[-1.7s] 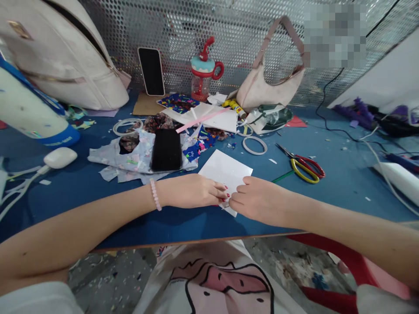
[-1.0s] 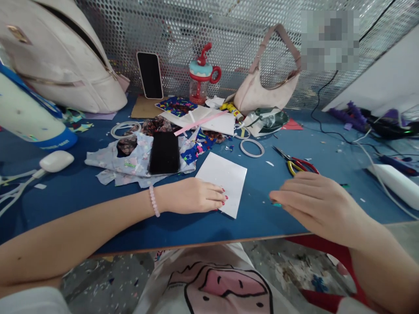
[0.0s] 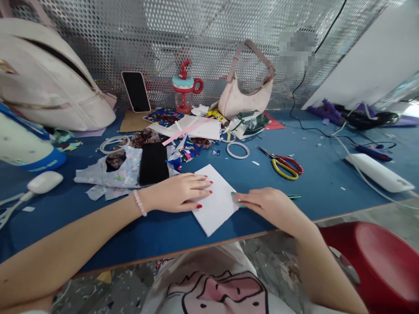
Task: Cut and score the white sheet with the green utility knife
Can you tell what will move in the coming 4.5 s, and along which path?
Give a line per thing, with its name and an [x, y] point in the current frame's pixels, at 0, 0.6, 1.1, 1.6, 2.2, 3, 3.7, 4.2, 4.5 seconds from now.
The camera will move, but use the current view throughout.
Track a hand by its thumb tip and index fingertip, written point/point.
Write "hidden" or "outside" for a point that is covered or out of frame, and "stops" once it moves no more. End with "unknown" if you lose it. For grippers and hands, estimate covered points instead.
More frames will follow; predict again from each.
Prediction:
white paper sheet: [211, 198] [227, 207] [228, 204] [227, 204] [228, 198] [225, 201] [225, 213] stops
green utility knife: [268, 199] [277, 190] [273, 184] [270, 211] [264, 215] [237, 168] [231, 174] [229, 177] [232, 179]
left hand: [199, 206]/[211, 196] [202, 230]/[213, 212] [204, 202]/[211, 196] [205, 215]/[212, 196] [203, 206]/[206, 192] [220, 252]/[224, 219] [219, 240]/[216, 212] stops
right hand: [243, 201]/[234, 198] [246, 190]/[246, 170] [256, 181]/[253, 181] [247, 210]/[245, 218] [241, 215]/[239, 224] [220, 180]/[217, 183] [211, 185]/[212, 188] [207, 192]/[211, 195] [212, 195]/[211, 197]

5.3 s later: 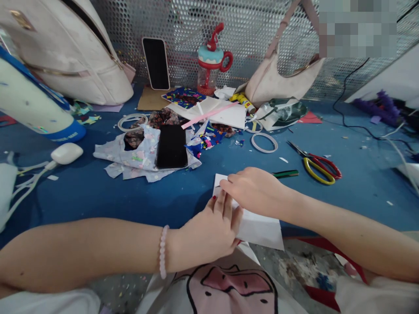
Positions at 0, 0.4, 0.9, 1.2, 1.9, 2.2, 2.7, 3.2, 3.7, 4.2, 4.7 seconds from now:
green utility knife: [266, 177] [266, 177] [264, 169] [266, 165] [268, 154] [272, 149] [255, 162] [255, 165] [256, 164] [256, 161] [257, 160]
right hand: [236, 190]/[234, 194] [237, 190]/[234, 194] [233, 187]/[235, 190] [235, 183]/[237, 186] [242, 172]/[241, 175] [247, 166]/[246, 169] [230, 178]/[230, 182] [230, 179]/[230, 183] [230, 178]/[231, 182] stops

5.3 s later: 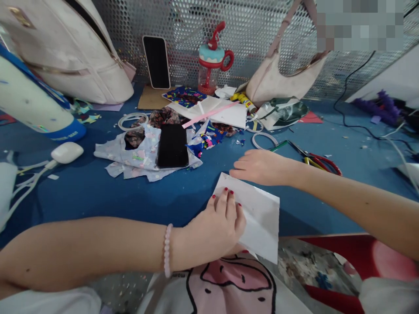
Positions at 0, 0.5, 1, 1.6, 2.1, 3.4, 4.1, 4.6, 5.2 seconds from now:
green utility knife: [263, 154] [273, 148] [264, 168] [268, 172] [268, 172] [272, 165] [277, 158] [291, 153] [267, 165]
right hand: [237, 175]/[239, 176] [248, 163]/[245, 167] [238, 182]/[240, 188] [240, 185]/[240, 189] [239, 185]/[239, 189] [243, 181]/[244, 185] [248, 177]/[248, 180] [259, 166]/[256, 172] [239, 176]/[240, 182]

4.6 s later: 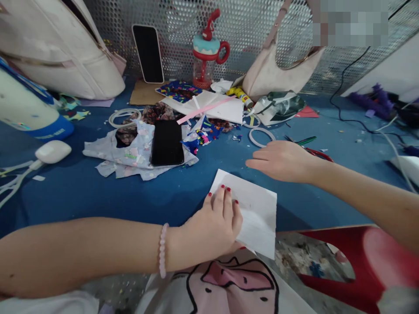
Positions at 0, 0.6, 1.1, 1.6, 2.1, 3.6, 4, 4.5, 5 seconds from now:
white paper sheet: [244, 209] [244, 210] [244, 210] [245, 211] [244, 210] [244, 211] [243, 199] stops
green utility knife: [288, 147] [263, 160] [264, 160] [269, 150] [260, 157] [269, 158] [267, 157] [265, 168] [273, 166]
left hand: [242, 241]/[234, 205] [243, 241]/[235, 204] [242, 241]/[235, 203] [243, 240]/[235, 204] [244, 243]/[235, 204] [244, 247]/[235, 203] [238, 174]/[232, 162] [231, 169]/[233, 167] [225, 158]/[225, 162]
right hand: [255, 162]/[252, 168] [235, 173]/[236, 179] [235, 174]/[236, 179] [238, 170]/[239, 173] [234, 166]/[232, 168] [238, 171]/[238, 175] [248, 155]/[247, 154] [248, 166]/[240, 165] [254, 162]/[246, 168]

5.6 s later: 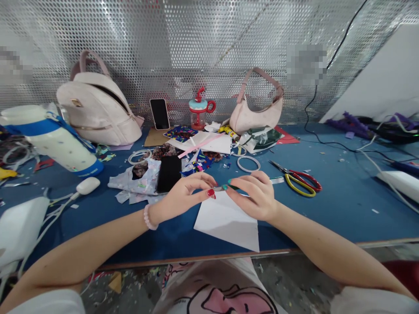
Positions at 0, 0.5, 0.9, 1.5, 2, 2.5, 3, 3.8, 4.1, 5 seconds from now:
white paper sheet: [228, 217] [228, 217] [227, 210] [217, 186] stops
green utility knife: [249, 185] [243, 179] [247, 176] [250, 171] [254, 171] [252, 171] [252, 172] stops
left hand: [217, 192]/[214, 201] [208, 178]/[212, 179] [208, 230]/[217, 191] [192, 163]/[197, 164] [196, 172]/[202, 165] [197, 174]/[203, 165] [195, 173]/[200, 168] [195, 172]/[200, 169] [194, 171]/[201, 170] [196, 176]/[207, 173]
right hand: [230, 188]/[226, 196] [233, 178]/[227, 180] [234, 170]/[230, 172] [247, 154]/[243, 157] [238, 169]/[240, 170] [237, 170]/[240, 171] [237, 172]/[239, 172] stops

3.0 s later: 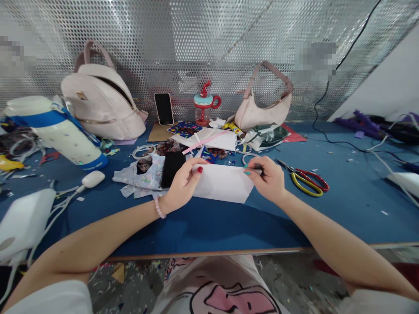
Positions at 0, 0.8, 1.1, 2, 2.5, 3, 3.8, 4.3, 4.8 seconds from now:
white paper sheet: [223, 182] [221, 182] [221, 183] [222, 185] [223, 184] [231, 196] [232, 198] [232, 198] [231, 201]
green utility knife: [261, 169] [260, 170] [260, 170] [260, 172] [261, 170] [255, 163] [254, 163] [250, 166] [247, 170]
left hand: [202, 168]/[206, 164] [201, 168]/[206, 165] [200, 167]/[207, 166] [202, 172]/[214, 169] [203, 171]/[211, 167] [210, 182]/[220, 172] [213, 185]/[214, 175] [211, 185]/[216, 178] [210, 186]/[215, 181]
right hand: [244, 169]/[246, 169] [244, 169]/[247, 170] [244, 169]/[246, 169] [245, 170]/[246, 172] [246, 167]/[247, 169] [241, 163]/[243, 166] [241, 163]/[245, 167] [239, 166]/[241, 170] [237, 169]/[236, 173]

